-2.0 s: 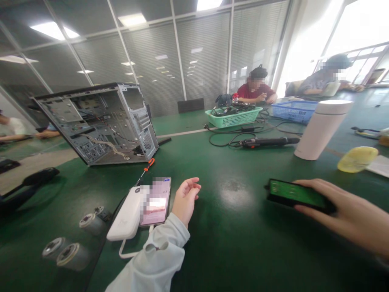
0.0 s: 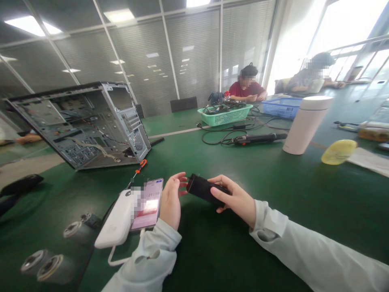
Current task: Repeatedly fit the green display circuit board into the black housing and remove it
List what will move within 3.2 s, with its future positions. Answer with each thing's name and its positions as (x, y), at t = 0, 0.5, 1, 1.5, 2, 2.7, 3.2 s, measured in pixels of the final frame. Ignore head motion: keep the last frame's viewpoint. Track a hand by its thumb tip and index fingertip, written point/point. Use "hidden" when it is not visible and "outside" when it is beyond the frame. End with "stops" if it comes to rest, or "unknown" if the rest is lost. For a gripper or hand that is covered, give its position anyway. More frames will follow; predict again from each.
green display circuit board: hidden (207, 184) (212, 183) (208, 187) (206, 192) (186, 183) (184, 183)
black plastic housing: (207, 190) (209, 186) (215, 190) (217, 193) (221, 193) (219, 190) (213, 182)
left hand: (177, 179)/(185, 176) (192, 188)/(192, 181) (200, 191)/(198, 184) (203, 193)/(201, 184) (200, 188)/(201, 190) (182, 186)/(195, 186) (180, 185)/(194, 183)
right hand: (209, 190)/(210, 185) (215, 191)/(211, 182) (215, 188)/(217, 172) (215, 189)/(212, 184) (215, 192)/(212, 173) (220, 171)/(214, 178) (220, 179)/(210, 189)

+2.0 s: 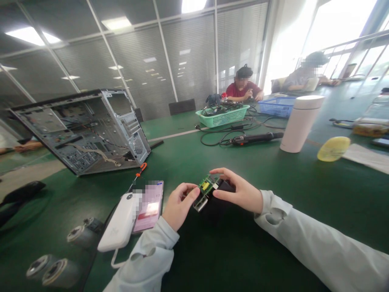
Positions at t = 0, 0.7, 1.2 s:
green display circuit board: (205, 192) (186, 185) (184, 184)
black plastic housing: (220, 193) (218, 191) (212, 183)
left hand: (199, 189)/(200, 191) (182, 188)/(194, 187) (180, 187)/(193, 184)
right hand: (213, 193)/(210, 174) (217, 172)/(213, 179) (218, 180)/(209, 190)

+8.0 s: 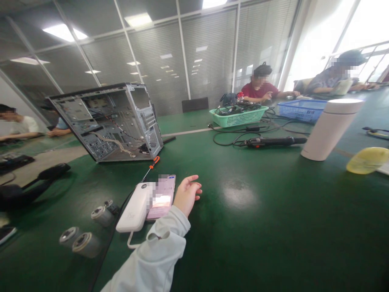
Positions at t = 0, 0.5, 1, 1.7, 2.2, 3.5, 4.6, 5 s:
green display circuit board: hidden hidden (297, 194) (218, 184) hidden (227, 185) (220, 183) (201, 176)
black plastic housing: hidden hidden (301, 200) (218, 191) (226, 182) (229, 190) (232, 188) (229, 189)
left hand: (199, 185)/(198, 177) (199, 185)/(198, 177) (200, 185)/(200, 178) (200, 176)/(205, 182) (201, 175)/(209, 179) (220, 191)/(212, 184) (216, 191)/(213, 180) (196, 177)/(206, 181)

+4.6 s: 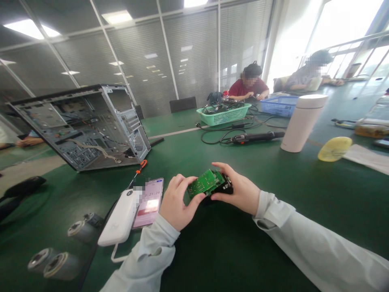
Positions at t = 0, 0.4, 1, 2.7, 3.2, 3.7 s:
green display circuit board: (204, 183) (186, 179) (186, 181) (187, 181) (189, 178) (191, 175)
left hand: (201, 192)/(198, 181) (181, 179)/(191, 183) (181, 183)/(193, 185) (181, 185)/(195, 185) (182, 184)/(195, 181) (194, 183)/(187, 178)
right hand: (211, 197)/(212, 165) (213, 194)/(213, 166) (220, 170)/(212, 183) unknown

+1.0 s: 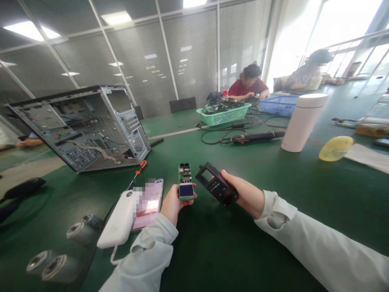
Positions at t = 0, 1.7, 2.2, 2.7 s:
green display circuit board: (185, 182) (187, 182) (189, 179) (191, 176)
left hand: (181, 184)/(193, 186) (181, 186)/(195, 186) (182, 185)/(195, 182) (194, 183)/(187, 179)

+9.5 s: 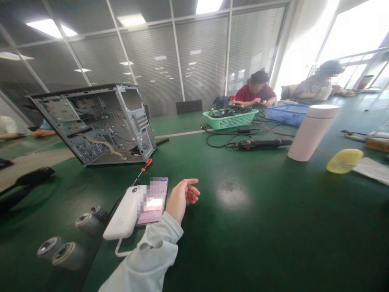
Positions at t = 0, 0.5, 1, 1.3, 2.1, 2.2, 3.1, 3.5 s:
green display circuit board: hidden hidden hidden (211, 194) (206, 189) (208, 188) (210, 185) (210, 184)
black plastic housing: hidden hidden hidden (212, 199) (207, 195) (208, 194) (216, 189) (212, 190)
left hand: (189, 179)/(197, 182) (189, 179)/(197, 182) (191, 180)/(197, 182) (189, 180)/(197, 182) (192, 183)/(196, 179) (191, 182)/(197, 182) (190, 178)/(198, 178) (201, 185)/(198, 175)

